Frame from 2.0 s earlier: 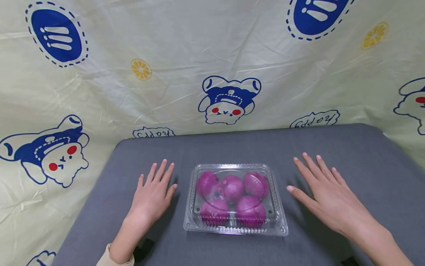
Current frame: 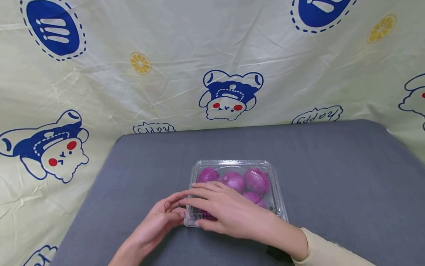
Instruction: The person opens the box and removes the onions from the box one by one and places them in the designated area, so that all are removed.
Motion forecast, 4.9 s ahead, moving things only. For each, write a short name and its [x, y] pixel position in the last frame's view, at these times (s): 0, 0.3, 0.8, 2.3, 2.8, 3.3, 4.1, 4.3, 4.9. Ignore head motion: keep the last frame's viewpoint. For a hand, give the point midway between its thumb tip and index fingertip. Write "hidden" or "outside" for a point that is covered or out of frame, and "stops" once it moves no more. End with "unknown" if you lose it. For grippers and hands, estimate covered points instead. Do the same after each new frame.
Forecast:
left hand: [196, 201] [197, 203] [200, 206] [201, 201] [205, 205] [208, 198] stops
right hand: [196, 213] [196, 215] [200, 223] [198, 216] [194, 212] [223, 210] [261, 204] [261, 204] [267, 201]

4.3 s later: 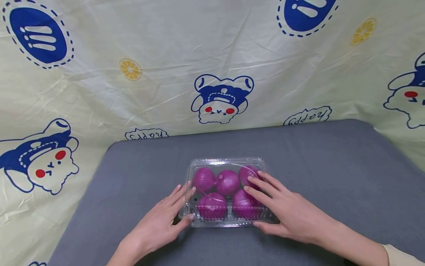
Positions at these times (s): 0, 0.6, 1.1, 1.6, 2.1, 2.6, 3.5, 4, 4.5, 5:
clear plastic clamshell box: [228, 191] [229, 191] [229, 192] [230, 191] [231, 189] [231, 186] [230, 182] stops
right hand: [256, 206] [261, 203] [264, 202] [268, 202] [272, 170] [274, 135] [264, 118] [261, 135] [261, 140] [261, 144]

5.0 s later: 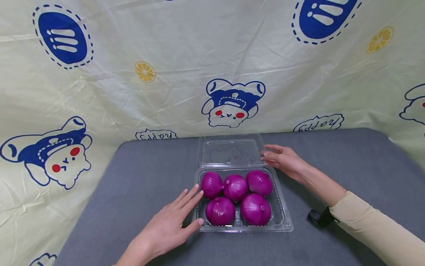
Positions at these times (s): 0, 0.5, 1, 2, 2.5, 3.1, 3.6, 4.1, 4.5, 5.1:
purple onion: [259, 183] [259, 183] [259, 183] [259, 183] [259, 183] [259, 182] [259, 181] [258, 178] [264, 168] [274, 164]
right hand: [271, 149] [273, 151] [276, 153] [269, 176] [264, 182] [264, 181] [263, 183] [264, 179] [271, 170] [281, 166]

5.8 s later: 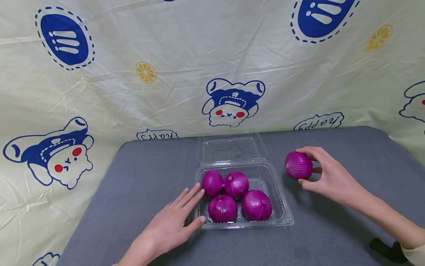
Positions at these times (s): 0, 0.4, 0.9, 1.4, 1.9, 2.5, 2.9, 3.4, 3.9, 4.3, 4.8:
purple onion: [299, 166] [316, 171] [323, 177] [312, 175] stops
right hand: [303, 166] [317, 172] [321, 178] [310, 175] [311, 174] [315, 173] [310, 175] [293, 187] [275, 197] [264, 202] [255, 205]

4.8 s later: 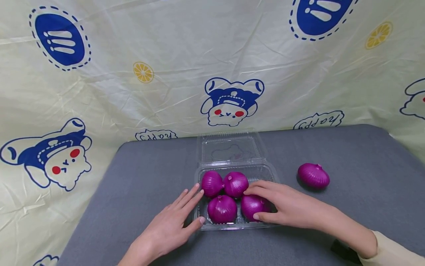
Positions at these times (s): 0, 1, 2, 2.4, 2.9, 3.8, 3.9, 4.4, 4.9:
purple onion: [255, 207] [254, 205] [275, 194] [293, 191] [314, 187] [349, 189] [352, 189] [351, 179] [345, 177]
right hand: [255, 205] [253, 199] [277, 177] [295, 174] [318, 170] [348, 174] [351, 174] [349, 169] [342, 169]

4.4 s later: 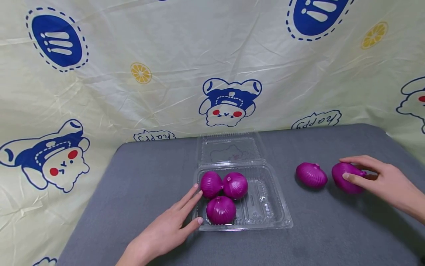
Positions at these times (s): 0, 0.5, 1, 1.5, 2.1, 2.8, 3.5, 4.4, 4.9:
purple onion: [349, 178] [342, 176] stops
right hand: [347, 168] [340, 168] [339, 172] [336, 170] [335, 167] [299, 176] [273, 183] [243, 185] [240, 188]

